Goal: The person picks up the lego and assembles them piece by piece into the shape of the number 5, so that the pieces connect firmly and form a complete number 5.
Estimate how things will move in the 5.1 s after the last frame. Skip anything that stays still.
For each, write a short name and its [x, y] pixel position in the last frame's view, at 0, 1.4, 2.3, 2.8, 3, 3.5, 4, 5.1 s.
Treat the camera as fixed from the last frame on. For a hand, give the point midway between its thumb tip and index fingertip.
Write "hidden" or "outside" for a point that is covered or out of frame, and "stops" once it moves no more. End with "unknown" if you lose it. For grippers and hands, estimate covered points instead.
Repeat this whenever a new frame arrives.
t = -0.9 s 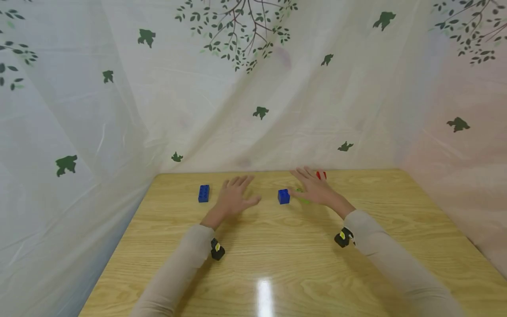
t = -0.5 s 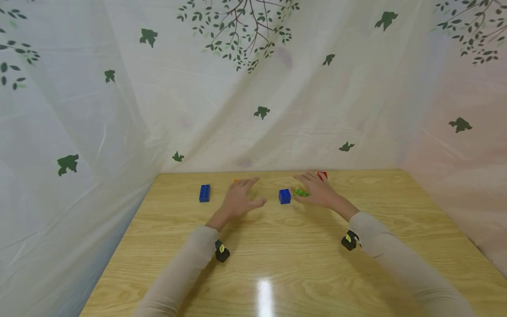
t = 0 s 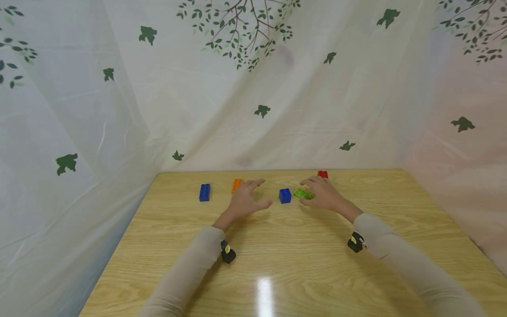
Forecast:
lime green flat lego plate: [303, 194] [302, 203] [286, 209] [284, 211] stops
left hand: [270, 191] [280, 194] [280, 194] [281, 194] [282, 196] [281, 195] [284, 197] [289, 203]
right hand: [301, 192] [308, 205] [292, 210] stops

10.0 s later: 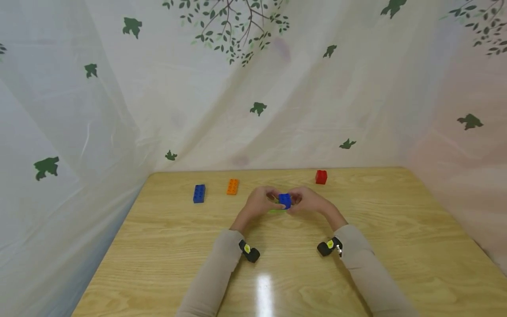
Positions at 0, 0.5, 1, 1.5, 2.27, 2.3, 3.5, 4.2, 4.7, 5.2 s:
left hand: [284, 202] [285, 202] [285, 203] [285, 203] [285, 204] [284, 204] [285, 204] [265, 182] [246, 174] [237, 183]

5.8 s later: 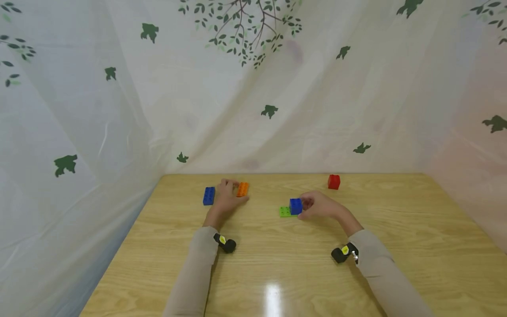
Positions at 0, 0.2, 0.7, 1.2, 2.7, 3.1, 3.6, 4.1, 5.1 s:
orange flat lego plate: [243, 189] [244, 189] [246, 191] [246, 193] [260, 184] [268, 180] [283, 184] [290, 194] [292, 199]
left hand: [245, 191] [245, 192] [248, 194] [249, 195] [261, 185] [271, 180] [287, 185] [293, 195] [296, 199]

